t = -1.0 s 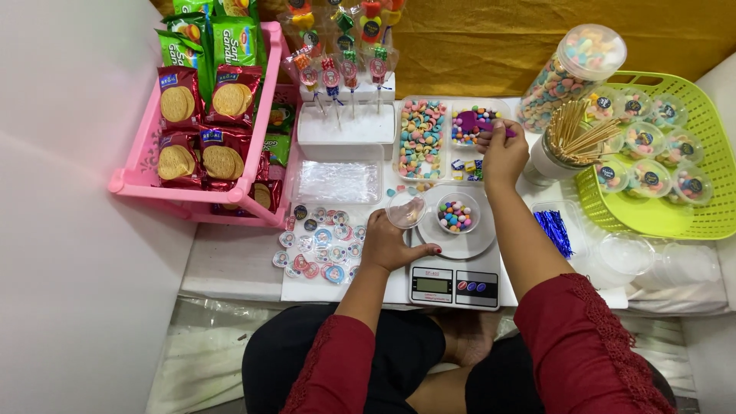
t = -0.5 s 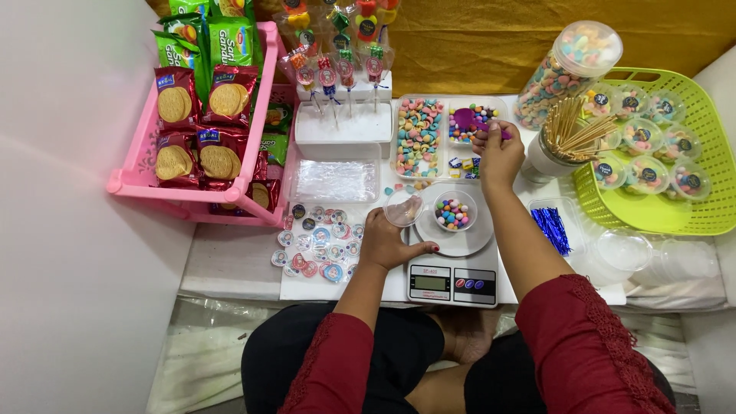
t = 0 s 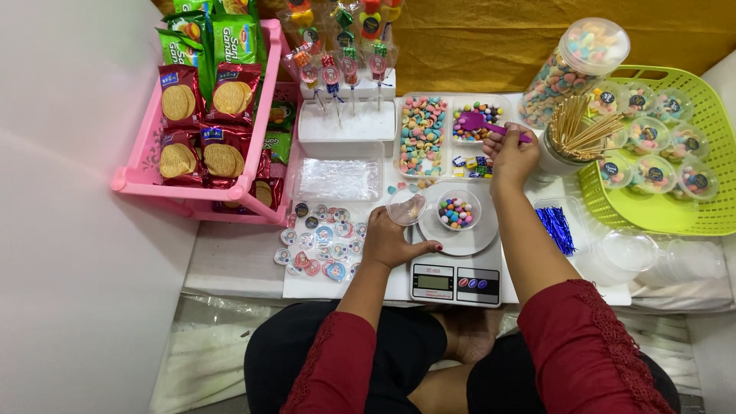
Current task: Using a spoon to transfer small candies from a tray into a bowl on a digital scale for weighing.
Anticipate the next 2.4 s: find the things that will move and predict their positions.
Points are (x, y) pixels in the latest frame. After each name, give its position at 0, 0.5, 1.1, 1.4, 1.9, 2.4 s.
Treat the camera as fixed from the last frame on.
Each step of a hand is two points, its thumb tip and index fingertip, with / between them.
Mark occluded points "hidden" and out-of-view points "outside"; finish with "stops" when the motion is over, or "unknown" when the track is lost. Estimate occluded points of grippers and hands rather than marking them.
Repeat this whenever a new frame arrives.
purple plastic spoon: (492, 128) (507, 143) (526, 200) (531, 173) (489, 122) (494, 128)
right hand: (516, 128)/(511, 125) (537, 149)/(529, 146) (557, 183)/(546, 190) (563, 166)/(548, 171) (503, 116)/(497, 120) (518, 131)/(511, 128)

